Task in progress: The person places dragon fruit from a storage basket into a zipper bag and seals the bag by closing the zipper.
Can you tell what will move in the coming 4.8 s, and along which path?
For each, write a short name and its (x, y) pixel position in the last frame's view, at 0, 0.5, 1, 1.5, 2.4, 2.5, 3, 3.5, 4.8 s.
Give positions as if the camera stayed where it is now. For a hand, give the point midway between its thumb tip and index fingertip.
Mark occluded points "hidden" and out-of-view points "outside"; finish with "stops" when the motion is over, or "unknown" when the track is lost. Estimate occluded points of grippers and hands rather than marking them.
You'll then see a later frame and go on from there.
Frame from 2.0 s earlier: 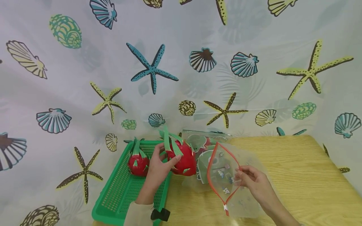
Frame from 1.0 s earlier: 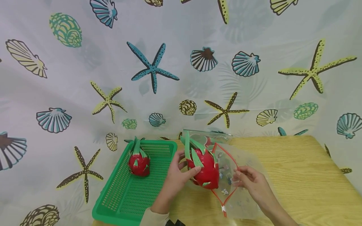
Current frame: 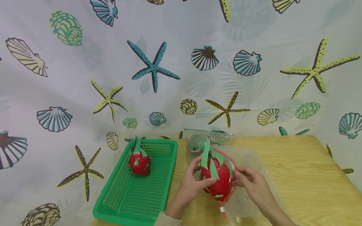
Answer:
red dragon fruit: (217, 177) (219, 181) (221, 181) (227, 189) (238, 187) (241, 189) (252, 186) (253, 191) (250, 193)
clear bag with red zipper: (244, 186) (244, 187) (241, 186) (231, 187) (237, 183) (239, 182) (249, 176) (245, 180) (243, 177)
left hand: (209, 162) (212, 167) (213, 167) (210, 167) (214, 158) (215, 156) (219, 151) (219, 160) (215, 162)
right hand: (231, 168) (234, 167) (236, 167) (239, 170) (255, 159) (258, 157) (277, 148) (258, 155) (254, 147)

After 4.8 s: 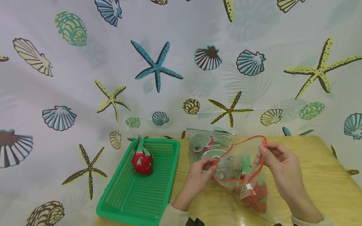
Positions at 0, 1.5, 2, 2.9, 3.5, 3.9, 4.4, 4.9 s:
clear bag with red zipper: (247, 177) (236, 178) (237, 177) stops
left hand: (218, 162) (195, 159) (178, 153) (156, 149) (146, 149) (144, 152) (144, 154) (146, 156)
right hand: (257, 147) (239, 157) (240, 157) unknown

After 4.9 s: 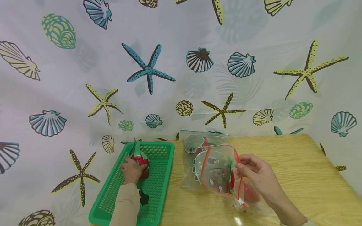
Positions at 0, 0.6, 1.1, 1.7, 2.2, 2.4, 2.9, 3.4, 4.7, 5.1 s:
red dragon fruit: (139, 165) (141, 168) (141, 169) (143, 167) (145, 164) (146, 163) (150, 161) (157, 160) (185, 164) (192, 164)
left hand: (140, 159) (141, 161) (142, 160) (143, 159) (145, 156) (145, 155) (148, 154) (154, 153) (178, 156) (185, 159)

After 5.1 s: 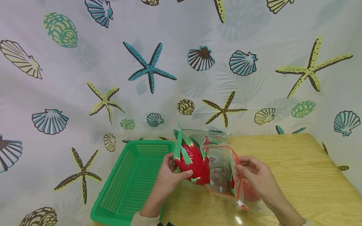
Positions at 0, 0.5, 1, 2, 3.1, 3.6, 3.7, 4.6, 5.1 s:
red dragon fruit: (247, 188) (247, 188) (248, 188) (248, 190) (257, 191) (261, 200) (262, 201) (259, 198) (256, 196)
red dragon fruit: (193, 163) (206, 168) (215, 173) (219, 179) (230, 182) (239, 179) (241, 180) (235, 181) (232, 185)
clear bag with red zipper: (234, 179) (236, 179) (238, 179) (236, 180) (239, 180) (247, 179) (249, 179) (243, 178) (240, 180)
left hand: (186, 158) (196, 163) (205, 167) (208, 169) (212, 180) (220, 172) (222, 171) (218, 161) (230, 164)
right hand: (235, 161) (234, 161) (233, 161) (233, 160) (246, 152) (261, 144) (261, 144) (254, 150) (247, 154)

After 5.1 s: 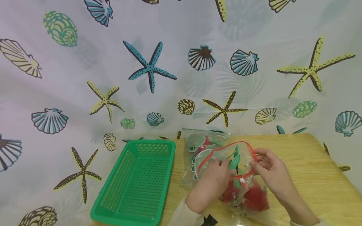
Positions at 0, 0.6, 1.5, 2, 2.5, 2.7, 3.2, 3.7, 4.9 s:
red dragon fruit: (256, 197) (255, 198) (261, 197) (263, 198) (264, 199) (264, 199) (266, 202) hidden hidden
red dragon fruit: (232, 185) (232, 186) (236, 181) (238, 185) (238, 186) (239, 186) (244, 185) (250, 185) (264, 183)
clear bag with red zipper: (240, 180) (240, 182) (240, 180) (240, 182) (240, 181) (241, 181) (244, 180) (251, 181) (261, 181)
left hand: (230, 164) (228, 165) (225, 159) (225, 163) (211, 144) (212, 145) (217, 144) (220, 143) (220, 147)
right hand: (247, 154) (245, 157) (245, 157) (247, 154) (248, 154) (249, 154) (256, 155) (273, 165) (300, 172)

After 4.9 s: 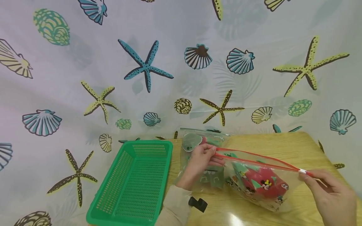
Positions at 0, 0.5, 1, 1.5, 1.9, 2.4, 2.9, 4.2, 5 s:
red dragon fruit: (262, 182) (262, 182) (259, 180) (263, 183) (268, 187) (268, 186) (267, 186) (260, 180) (261, 180)
left hand: (217, 146) (215, 151) (222, 146) (268, 156) (285, 164) (283, 163) (278, 161) (253, 157) (240, 154)
right hand: (297, 170) (292, 168) (287, 166) (283, 166) (282, 166) (281, 168) (281, 167) (285, 168) (290, 169)

